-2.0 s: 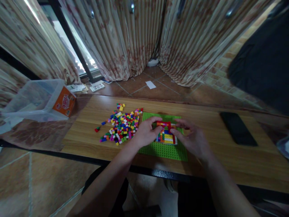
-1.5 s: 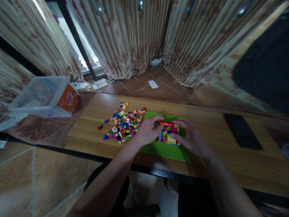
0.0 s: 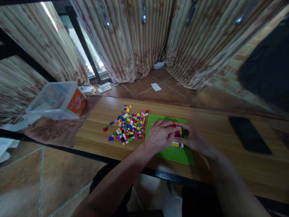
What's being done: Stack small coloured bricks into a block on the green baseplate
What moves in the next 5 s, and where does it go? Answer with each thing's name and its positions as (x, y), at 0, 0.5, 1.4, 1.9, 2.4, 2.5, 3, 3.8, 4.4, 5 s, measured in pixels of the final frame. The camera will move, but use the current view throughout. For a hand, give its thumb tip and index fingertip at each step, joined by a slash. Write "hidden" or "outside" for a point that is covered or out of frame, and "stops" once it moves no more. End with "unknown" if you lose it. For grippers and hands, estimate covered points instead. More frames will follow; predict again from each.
small orange brick: hidden hidden hidden hidden hidden hidden hidden (166, 124) (171, 125) (185, 121)
left hand: (174, 133)/(177, 133) (167, 128)/(170, 124) (135, 115)/(136, 120) (146, 116)/(151, 111) (143, 118)/(147, 120) (141, 118)/(146, 119) (157, 120)/(159, 116) (165, 126)/(164, 119) (171, 127)/(168, 129) (165, 123)/(163, 124)
right hand: (172, 137)/(171, 125) (173, 135)/(172, 127) (173, 135)/(171, 127) (174, 135)/(171, 127) (173, 134)/(171, 126) (173, 134)/(171, 126) (177, 126)/(175, 118) (167, 128)/(162, 121) (171, 125)/(168, 126) (184, 122)/(180, 122)

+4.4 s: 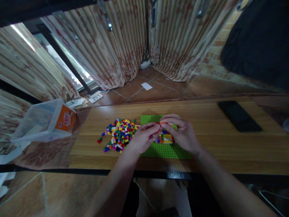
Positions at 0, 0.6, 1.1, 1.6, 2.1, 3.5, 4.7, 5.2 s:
handful of small coloured bricks: (153, 125) (152, 125) (151, 126) (151, 127) (153, 127) (146, 125) hidden hidden
small orange brick: (162, 125) (175, 117) (169, 122) hidden hidden hidden hidden hidden
left hand: (162, 127)/(161, 129) (156, 124)/(155, 125) (155, 122)/(153, 123) (157, 122)/(154, 124) (158, 123)/(155, 125) (148, 120)/(149, 119) (156, 124)/(154, 121) (163, 125)/(160, 121)
right hand: (161, 125)/(159, 126) (174, 118)/(172, 119) (170, 123)/(166, 124) (168, 123)/(166, 125) (167, 124)/(165, 125) (172, 122)/(171, 124) (171, 122)/(169, 121) (160, 125)/(158, 125)

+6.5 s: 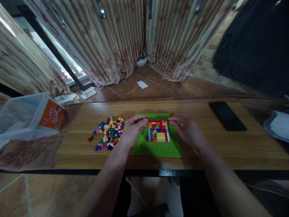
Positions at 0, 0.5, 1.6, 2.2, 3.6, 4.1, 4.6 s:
small red brick: hidden hidden (154, 123) (167, 121) (163, 122) (163, 122) hidden
left hand: (150, 121)/(148, 119) (150, 121)/(148, 120) (155, 124)/(154, 123) (143, 120)/(146, 115) (141, 119)/(143, 115) (140, 117)/(144, 115) (140, 110)/(152, 113)
right hand: (171, 121)/(168, 123) (167, 122)/(165, 124) (158, 124)/(153, 122) (168, 122)/(166, 121) (164, 121)/(164, 121) (162, 121)/(163, 123) (160, 123)/(157, 121)

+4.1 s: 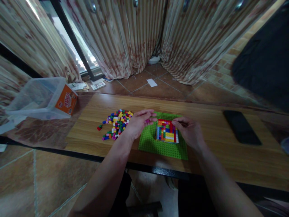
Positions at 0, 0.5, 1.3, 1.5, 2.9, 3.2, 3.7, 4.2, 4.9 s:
handful of small coloured bricks: (148, 122) (155, 121) (157, 122) (156, 122) hidden hidden hidden hidden hidden
small light pink brick: hidden (154, 124) (158, 126) hidden (168, 120) (177, 117) (176, 125) (176, 125) hidden
left hand: (151, 114)/(155, 112) (153, 107)/(164, 111) (154, 106)/(167, 112) (151, 105)/(168, 112) (168, 122)/(168, 126) (162, 120)/(163, 123) (157, 117)/(159, 121) stops
right hand: (172, 121)/(172, 123) (171, 122)/(168, 120) (160, 127)/(158, 127) (159, 129)/(155, 128) (169, 123)/(166, 122) (178, 120)/(175, 120) (178, 125)/(176, 126) (175, 123)/(178, 126) (173, 125)/(174, 122)

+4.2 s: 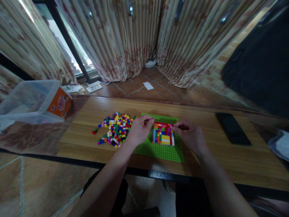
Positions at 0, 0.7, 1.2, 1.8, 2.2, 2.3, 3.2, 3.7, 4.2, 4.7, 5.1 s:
small magenta brick: hidden hidden (157, 121) (166, 125) (175, 127) (174, 128) (173, 126) (171, 127) hidden hidden hidden
small white brick: hidden hidden hidden hidden hidden hidden hidden hidden (157, 123) (165, 124) (165, 124)
left hand: (153, 120)/(154, 124) (154, 121)/(155, 124) (156, 123)/(159, 124) (164, 125)/(164, 131) (149, 121)/(156, 117) (150, 122)/(156, 117) (152, 121)/(153, 118) (152, 121)/(153, 118) (155, 123)/(158, 118) (162, 126)/(165, 120) (161, 125)/(163, 119)
right hand: (171, 126)/(173, 128) (169, 128)/(170, 124) (175, 121)/(175, 118) (169, 126)/(166, 125) (176, 129)/(175, 129) (174, 129)/(173, 130) (174, 125)/(173, 126) (171, 125)/(171, 127) (178, 120)/(176, 123) (166, 126)/(163, 126) (168, 125)/(165, 126)

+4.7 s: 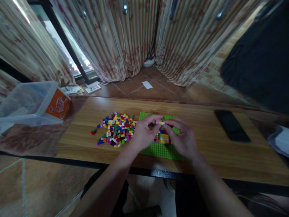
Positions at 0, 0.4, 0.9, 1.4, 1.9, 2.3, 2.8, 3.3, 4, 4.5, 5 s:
small white brick: (163, 123) (164, 123) (170, 128) (168, 127) (170, 127) (171, 127) hidden hidden hidden hidden hidden
small yellow brick: (160, 122) (160, 122) (156, 120) (153, 118) (150, 116) (149, 116) (149, 115) (156, 120) (163, 123) (168, 120) (173, 127)
left hand: (161, 125)/(164, 119) (159, 124)/(161, 118) (150, 118)/(151, 113) (150, 118)/(151, 113) (150, 118)/(151, 113) (150, 118)/(151, 113) (149, 117)/(152, 113) (155, 120)/(157, 116) (161, 125)/(163, 118) (158, 123)/(159, 117) (151, 119)/(152, 114)
right hand: (165, 125)/(161, 125) (166, 124)/(164, 125) (171, 129)/(170, 130) (169, 128)/(167, 128) (169, 127)/(166, 128) (172, 126)/(170, 125) (167, 124)/(167, 123) (165, 124)/(166, 123) (165, 124)/(161, 125) (170, 122)/(168, 123) (174, 128)/(173, 129)

